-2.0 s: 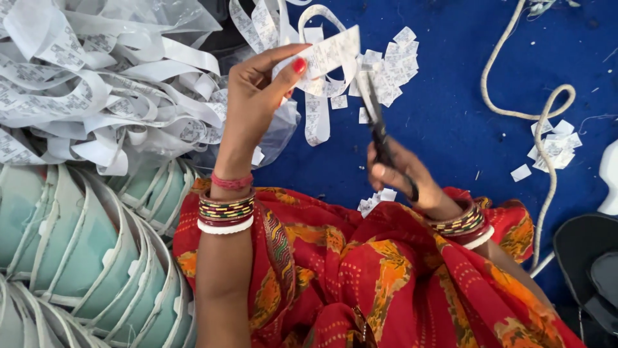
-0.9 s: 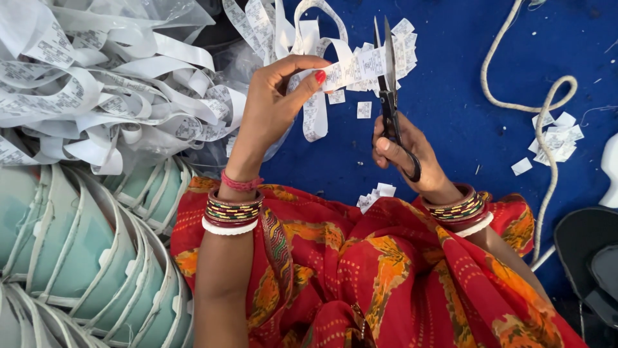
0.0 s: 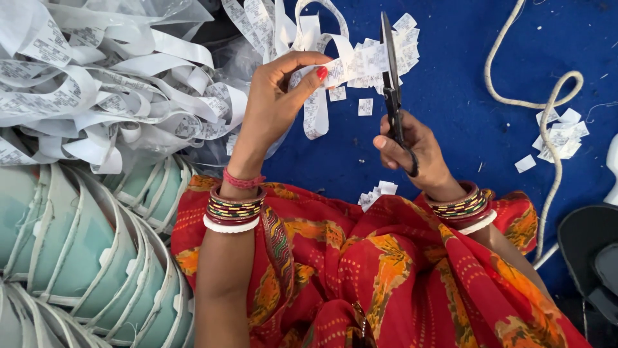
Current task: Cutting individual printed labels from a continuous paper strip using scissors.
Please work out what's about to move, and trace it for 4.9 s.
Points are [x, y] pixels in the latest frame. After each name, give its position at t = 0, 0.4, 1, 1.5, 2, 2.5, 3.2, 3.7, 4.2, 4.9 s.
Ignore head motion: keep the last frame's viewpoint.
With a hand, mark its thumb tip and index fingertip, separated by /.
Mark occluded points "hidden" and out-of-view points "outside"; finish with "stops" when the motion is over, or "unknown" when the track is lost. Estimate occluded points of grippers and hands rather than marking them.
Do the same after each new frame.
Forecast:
black-handled scissors: [393, 99] [379, 137] [376, 107] [378, 104] [377, 135] [366, 116] [427, 84] [418, 104] stops
white printed label strip: [340, 70] [337, 59] [338, 72] [340, 72] [337, 67] [342, 78] [341, 126] [331, 121] [332, 125] [336, 127]
left hand: [323, 74]/[328, 64] [316, 66]/[321, 54] [326, 74]/[333, 64] [327, 76]/[332, 65] [323, 72]/[329, 59] [335, 79]/[337, 69] [365, 125]/[364, 89] unknown
right hand: [378, 141]/[384, 132] [378, 170]/[372, 163] [368, 143]/[366, 136] [368, 142]/[371, 135] [369, 167]/[372, 159] [357, 154]/[360, 145] [390, 126]/[406, 109] [387, 146]/[400, 130] stops

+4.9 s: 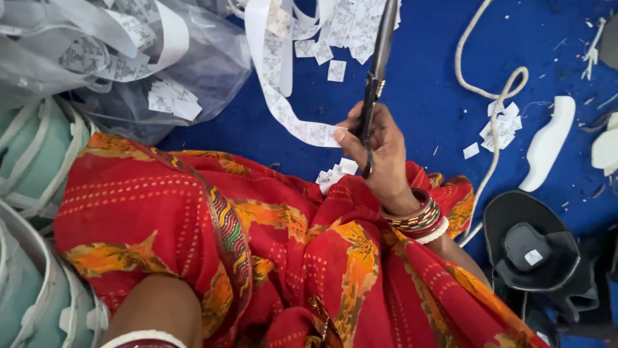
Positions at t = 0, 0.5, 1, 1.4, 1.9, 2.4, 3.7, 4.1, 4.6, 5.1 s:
black-handled scissors: [374, 85] [382, 90] [373, 62] [505, 0] [459, 57] [391, 84] [389, 88] [390, 88] [381, 90] [366, 94]
white printed label strip: [276, 104] [284, 104] [260, 107] [379, 78] [361, 3] [370, 22] [371, 33] [369, 34] [362, 33] [354, 29]
right hand: [340, 135]/[353, 117] [345, 133]/[360, 114] [346, 131]/[354, 103] [437, 82]/[459, 50] [420, 98]/[432, 84] [377, 130]/[369, 120] [373, 133]/[368, 124] [372, 134]/[369, 123] [360, 133]/[365, 125] [351, 134]/[351, 127]

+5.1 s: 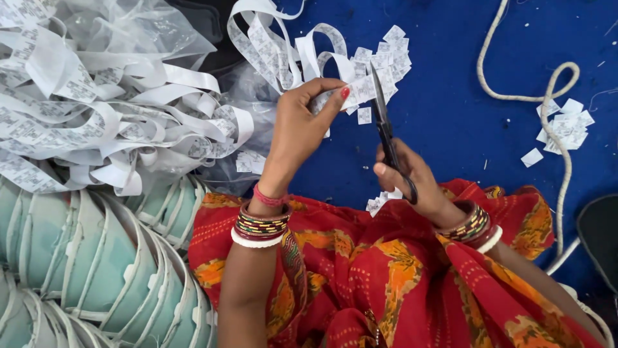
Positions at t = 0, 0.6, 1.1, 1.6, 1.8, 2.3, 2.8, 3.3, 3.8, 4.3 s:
black-handled scissors: [385, 132] [384, 131] [470, 76] [388, 129] [391, 118] [391, 117] [390, 141] [386, 126] [386, 123] [392, 121]
white printed label strip: [350, 94] [352, 97] [362, 102] [341, 87] [342, 90] [346, 88] [353, 87] [357, 91] [357, 96] [353, 102]
left hand: [343, 91]/[343, 87] [344, 99]/[345, 92] [341, 109]/[342, 100] [319, 87]/[320, 82] [325, 90]/[327, 84] [327, 88]/[328, 83] [336, 88]/[335, 84] [343, 93]/[344, 88] [343, 93]/[345, 88] [348, 104]/[351, 98]
right hand: [377, 168]/[380, 161] [373, 168]/[382, 160] [423, 123]/[443, 105] [379, 171]/[378, 160] [382, 158]/[382, 151] [380, 157]/[386, 151] [383, 179]/[384, 171] [377, 161]/[379, 154] [376, 160]/[378, 153] [376, 160]/[384, 151]

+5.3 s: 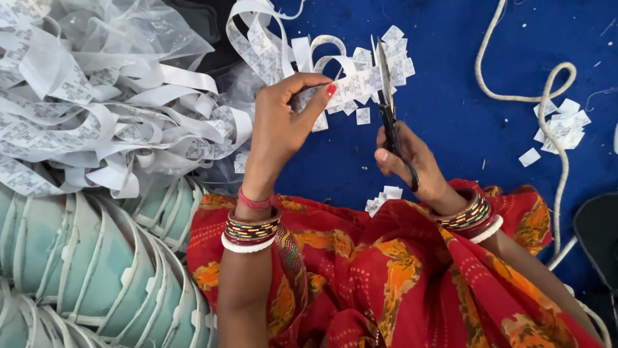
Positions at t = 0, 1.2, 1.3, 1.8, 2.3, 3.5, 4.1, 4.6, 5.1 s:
black-handled scissors: [388, 114] [378, 120] [378, 123] [611, 41] hidden [421, 143] [408, 112] [408, 134] [396, 115]
white printed label strip: [348, 88] [346, 92] [346, 93] [388, 63] [224, 40] [344, 79] [351, 89] [346, 83] [356, 88]
left hand: [327, 91]/[328, 82] [336, 91]/[336, 84] [336, 93]/[336, 85] [317, 95]/[311, 82] [32, 113]/outside [325, 86]/[325, 78] [332, 92]/[334, 88] [328, 88]/[329, 83] [340, 92]/[341, 86]
right hand: [378, 152]/[380, 145] [366, 161]/[375, 152] [366, 164]/[376, 154] [515, 30]/[535, 5] outside [414, 178]/[414, 165] [397, 153]/[400, 143] [398, 166]/[400, 156] [388, 154]/[390, 147]

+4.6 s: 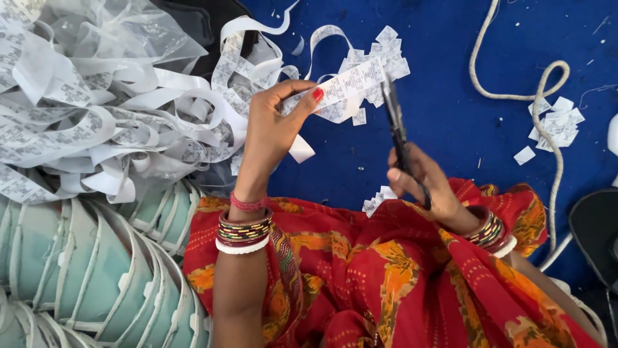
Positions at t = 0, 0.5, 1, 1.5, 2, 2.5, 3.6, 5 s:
black-handled scissors: [399, 137] [386, 119] [419, 99] [409, 145] [389, 114] [389, 115] [379, 120] [412, 86]
white printed label strip: [336, 89] [346, 93] [366, 139] [327, 78] [337, 92] [339, 92] [341, 92] [360, 134]
left hand: [318, 94]/[319, 89] [330, 98]/[331, 92] [356, 136]/[359, 130] [307, 85]/[306, 77] [320, 95]/[319, 89] [322, 96]/[322, 90] [329, 96]/[330, 91] [361, 132]/[363, 126]
right hand: [389, 169]/[392, 159] [379, 158]/[382, 150] [389, 143]/[400, 125] [395, 178]/[399, 165] [378, 155]/[382, 145] [377, 153]/[383, 144] [369, 158]/[377, 150] [384, 131]/[395, 115]

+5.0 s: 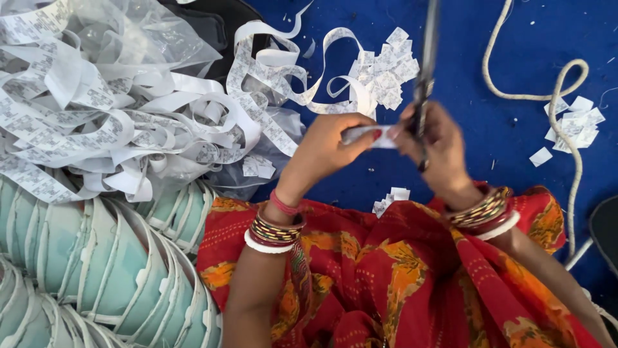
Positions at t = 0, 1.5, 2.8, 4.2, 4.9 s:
black-handled scissors: [424, 89] [411, 124] [382, 127] [404, 107] [394, 136]
white printed label strip: [372, 136] [345, 89] [352, 93] stops
left hand: [373, 134]/[375, 129] [327, 94]/[328, 87] [342, 95]/[342, 87] [331, 91]/[333, 85] [338, 93]/[338, 87]
right hand: [396, 133]/[408, 117] [397, 164]/[401, 155] [371, 163]/[377, 156] [390, 148]/[394, 138] [384, 172]/[388, 161]

